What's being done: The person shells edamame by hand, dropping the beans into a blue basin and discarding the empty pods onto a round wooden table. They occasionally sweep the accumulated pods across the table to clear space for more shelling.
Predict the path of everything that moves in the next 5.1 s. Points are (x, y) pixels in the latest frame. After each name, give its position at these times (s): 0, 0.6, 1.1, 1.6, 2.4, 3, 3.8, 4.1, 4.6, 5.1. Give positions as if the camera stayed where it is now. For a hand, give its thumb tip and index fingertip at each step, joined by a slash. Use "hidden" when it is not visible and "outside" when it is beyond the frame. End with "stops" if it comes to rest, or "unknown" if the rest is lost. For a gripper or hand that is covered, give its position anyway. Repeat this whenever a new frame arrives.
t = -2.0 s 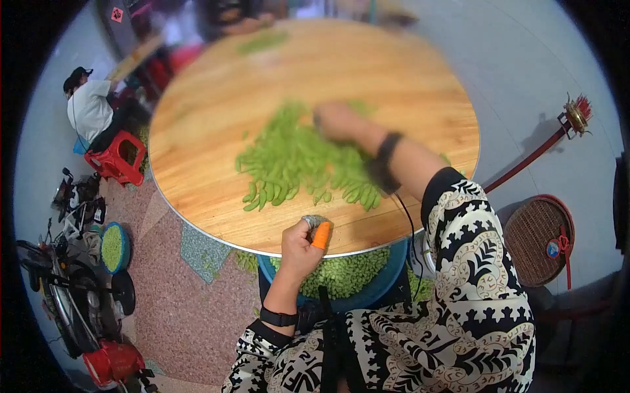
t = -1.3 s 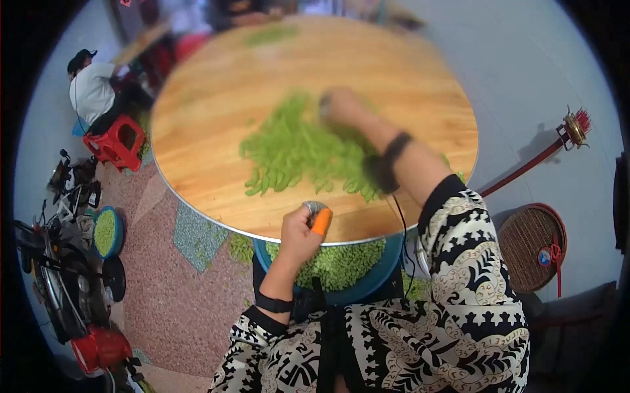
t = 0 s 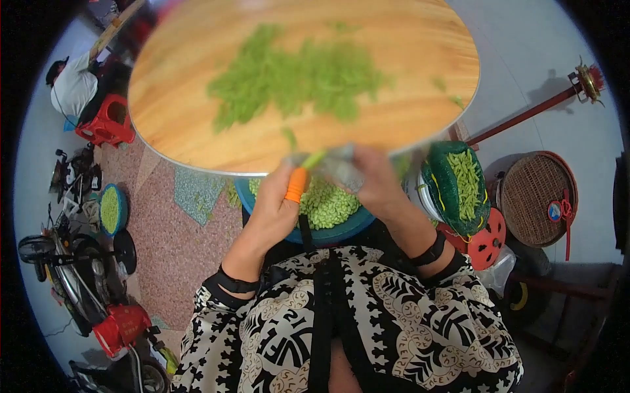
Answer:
green edamame pod: (313, 159) (312, 174) (318, 172) (317, 175) (317, 188) hidden hidden hidden hidden hidden
green edamame pod: hidden hidden hidden hidden hidden hidden hidden (330, 145) (334, 154) (336, 160)
left hand: (307, 174)/(310, 159) (310, 188)/(296, 185) (317, 190)/(301, 187) (321, 187)/(310, 187) (314, 182)/(318, 187) (311, 211)/(314, 196) (302, 105)/(302, 99) (316, 159)/(320, 141) (312, 172)/(320, 152) (319, 180)/(325, 158)
right hand: (328, 169)/(321, 159) (324, 186)/(322, 186) (331, 187)/(324, 186) (327, 185)/(321, 181) (327, 202)/(329, 195) (358, 195)/(357, 185) (384, 174)/(383, 158) (351, 159)/(342, 152) (348, 166)/(344, 164) (345, 169)/(341, 162)

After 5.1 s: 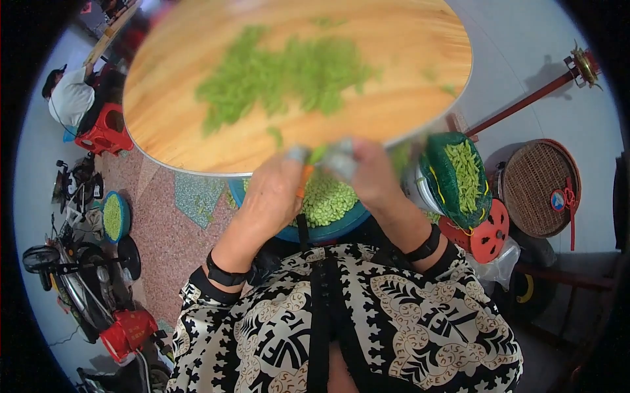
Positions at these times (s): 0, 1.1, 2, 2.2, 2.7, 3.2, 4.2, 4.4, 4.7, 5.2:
green edamame pod: (317, 155) (309, 155) (307, 180) hidden hidden hidden hidden hidden hidden hidden
left hand: (302, 176)/(305, 154) (297, 158)/(307, 169) (303, 188)/(304, 178) (299, 202)/(305, 189) (294, 87)/(284, 82) (314, 133)/(303, 120) (310, 179)/(305, 172) (308, 176)/(303, 167) (311, 180)/(301, 170) (306, 175)/(290, 172)
right hand: (327, 163)/(323, 157) (320, 163)/(315, 158) (322, 184)/(325, 179) (388, 179)/(386, 172) (432, 175)/(436, 171) (378, 147)/(368, 141) (326, 165)/(322, 145) (330, 178)/(324, 166) (323, 179)/(318, 173) (317, 169)/(318, 167)

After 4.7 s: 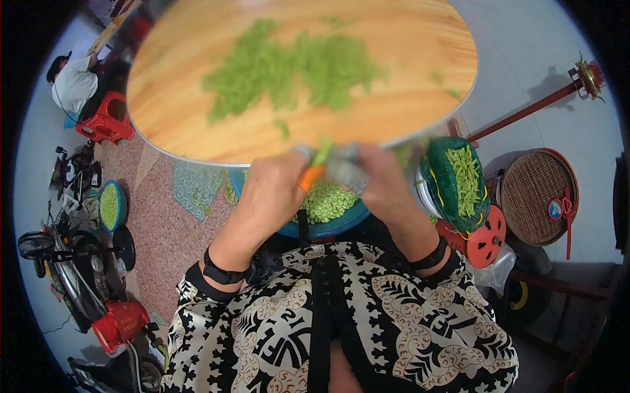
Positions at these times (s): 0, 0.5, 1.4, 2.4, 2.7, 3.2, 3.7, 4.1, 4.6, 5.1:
green edamame pod: (321, 154) (317, 148) (310, 175) (335, 168) hidden hidden hidden hidden hidden hidden
left hand: (318, 171)/(309, 161) (313, 166)/(298, 163) (309, 187)/(305, 182) (318, 194)/(305, 190) (296, 220)/(291, 219) (310, 207)/(305, 194) (309, 186)/(298, 177) (317, 189)/(307, 179) (307, 179)/(306, 181) (312, 182)/(316, 187)
right hand: (331, 170)/(327, 165) (325, 161)/(326, 158) (337, 188)/(335, 181) (355, 184)/(354, 177) (436, 202)/(436, 198) (365, 226)/(356, 214) (324, 185)/(324, 189) (320, 183)/(319, 182) (319, 178)/(316, 179) (318, 179)/(314, 179)

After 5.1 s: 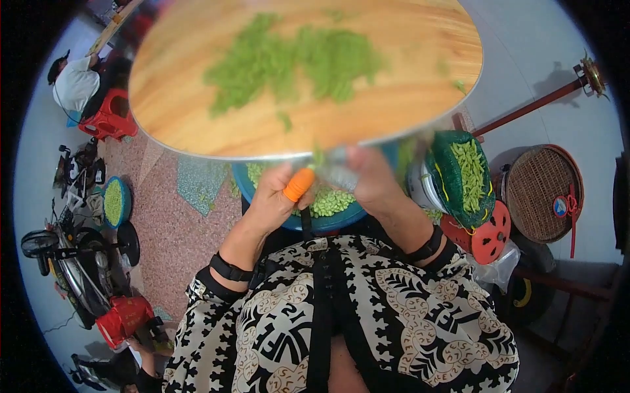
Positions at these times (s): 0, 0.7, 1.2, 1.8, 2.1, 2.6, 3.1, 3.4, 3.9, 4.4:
green edamame pod: (318, 158) (308, 160) (310, 160) (304, 165) (302, 165) (312, 167) hidden hidden hidden hidden
left hand: (314, 175)/(318, 179) (307, 167)/(306, 155) (305, 169)/(305, 162) (303, 172)/(305, 160) (297, 173)/(301, 161) (301, 182)/(304, 173) (317, 106)/(314, 97) (322, 83)/(314, 77) (317, 85)/(312, 80) (296, 105)/(290, 99)
right hand: (320, 171)/(317, 171) (328, 176)/(326, 165) (319, 174)/(315, 169) (318, 179)/(316, 172) (316, 177)/(310, 173) (326, 177)/(323, 169) (443, 184)/(446, 179) (420, 174)/(422, 165) (389, 169)/(389, 158) (367, 166)/(367, 155)

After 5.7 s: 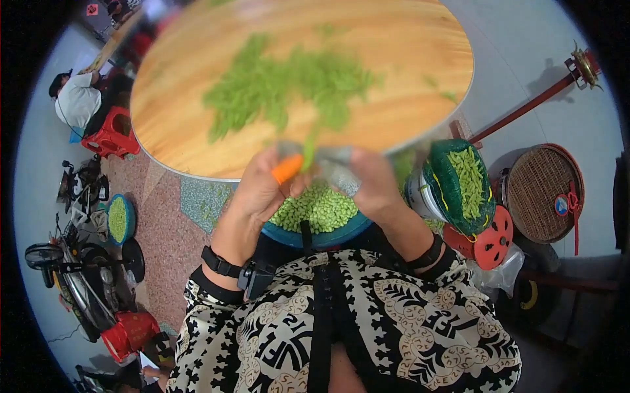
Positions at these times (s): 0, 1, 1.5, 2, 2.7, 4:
green edamame pod: (308, 154) (309, 165) (305, 177) (304, 179) (309, 190) hidden
left hand: (300, 152)/(302, 155) (308, 186)/(296, 161) (304, 191)/(297, 182) (304, 180)/(301, 181) (300, 200)/(306, 190) (304, 139)/(305, 132)
right hand: (323, 174)/(316, 165) (318, 177)/(311, 172) (311, 192)/(305, 188) (312, 195)/(310, 187) (321, 206)/(325, 205) (339, 161)/(332, 142)

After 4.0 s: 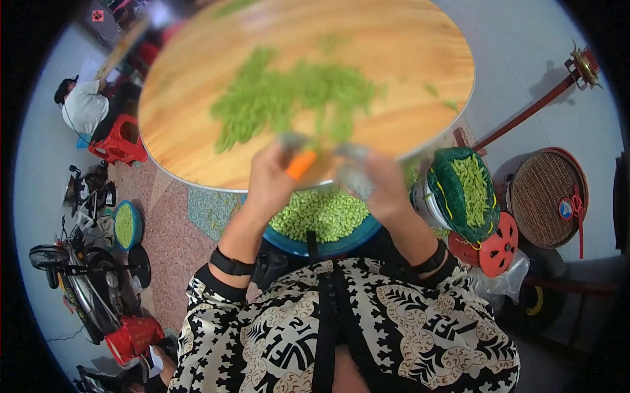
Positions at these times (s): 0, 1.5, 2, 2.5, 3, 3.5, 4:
green edamame pod: hidden (318, 192) (315, 198) (322, 202) (317, 197) (317, 201) (315, 205)
left hand: (308, 153)/(308, 146) (316, 209)/(305, 204) (306, 200)/(309, 214) (321, 208)/(320, 204) (318, 206)/(318, 194) (310, 204)/(314, 206) (304, 212)/(308, 205)
right hand: (340, 174)/(334, 155) (325, 204)/(321, 199) (324, 207)/(317, 199) (324, 212)/(319, 204) (325, 203)/(323, 202) (326, 209)/(323, 202) (322, 206)/(318, 201)

